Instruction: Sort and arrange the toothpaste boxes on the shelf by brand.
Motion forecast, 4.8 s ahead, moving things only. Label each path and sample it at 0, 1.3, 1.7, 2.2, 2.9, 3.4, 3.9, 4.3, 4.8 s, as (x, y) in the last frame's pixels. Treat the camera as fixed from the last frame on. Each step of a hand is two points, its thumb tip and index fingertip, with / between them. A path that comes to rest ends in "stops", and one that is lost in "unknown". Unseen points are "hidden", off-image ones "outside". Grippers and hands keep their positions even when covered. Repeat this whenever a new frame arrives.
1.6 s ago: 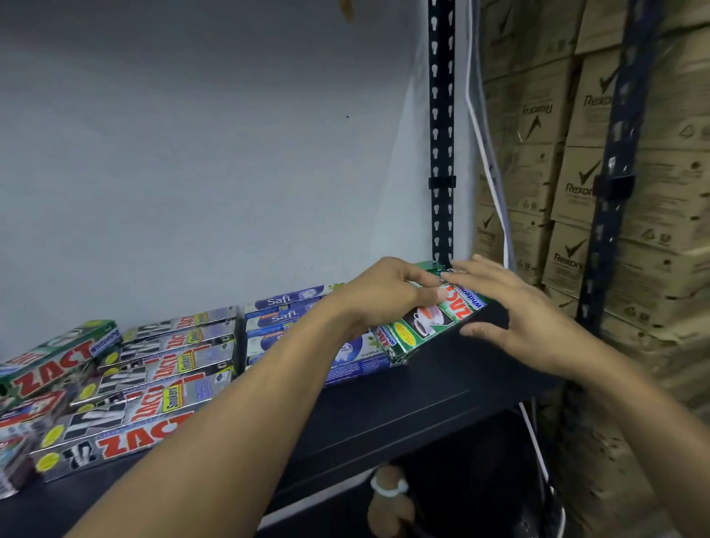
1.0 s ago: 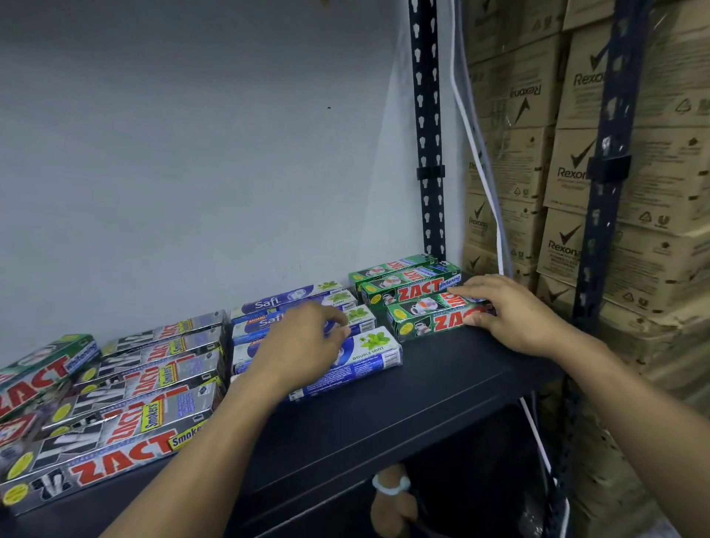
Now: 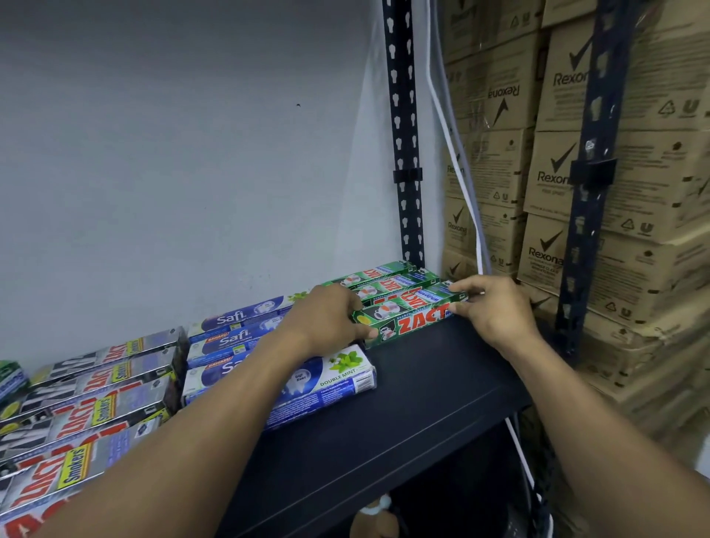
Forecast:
green ZACT toothpaste box: (10, 382) (10, 382) (10, 382) (10, 382) outside outside outside (95, 442) (316, 443)
left hand: (380, 333)/(358, 316) (355, 296)/(349, 296) (373, 321)/(361, 312) (248, 336)/(249, 319) outside outside outside (78, 499)/(86, 434) (246, 394)/(236, 357)
right hand: (449, 305)/(451, 287) (422, 266)/(422, 261) (435, 303)/(431, 289) (336, 298)/(333, 271) outside outside outside (184, 403)/(159, 342) (343, 421)/(318, 364)

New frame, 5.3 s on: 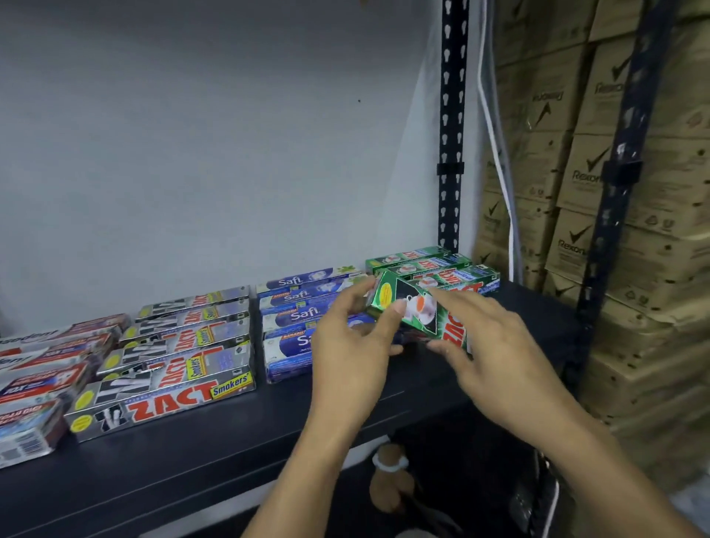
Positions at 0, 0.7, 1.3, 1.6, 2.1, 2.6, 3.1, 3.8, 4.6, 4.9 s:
green ZACT toothpaste box: (427, 315) (471, 316) (475, 306) stops
left hand: (401, 299)/(382, 275) (370, 347)/(374, 327) (394, 322)/(392, 305) (440, 315)/(427, 293) (433, 320)/(417, 300) (385, 353)/(377, 328) (387, 349)/(377, 325) (217, 388)/(215, 357) (186, 395)/(182, 368) (160, 470)/(156, 413)
right hand: (432, 345)/(429, 289) (488, 315)/(447, 299) (505, 297)/(498, 265) (513, 304)/(509, 285) (512, 275)/(510, 260) (457, 284)/(442, 274) (454, 280)/(440, 266) (298, 358)/(286, 333) (298, 365)/(288, 341) (290, 424)/(290, 377)

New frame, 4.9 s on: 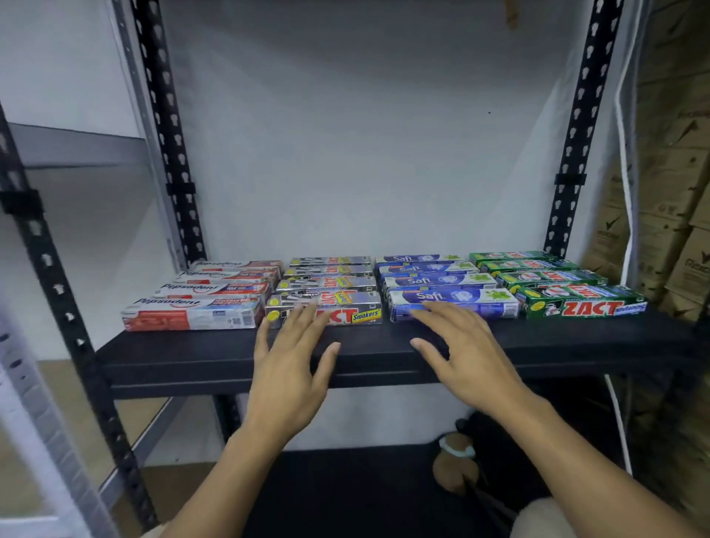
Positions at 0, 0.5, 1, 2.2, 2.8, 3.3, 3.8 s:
left hand: (334, 343)/(328, 312) outside outside (365, 535)/(397, 504) outside outside outside
right hand: (416, 341)/(414, 314) outside outside outside outside unknown

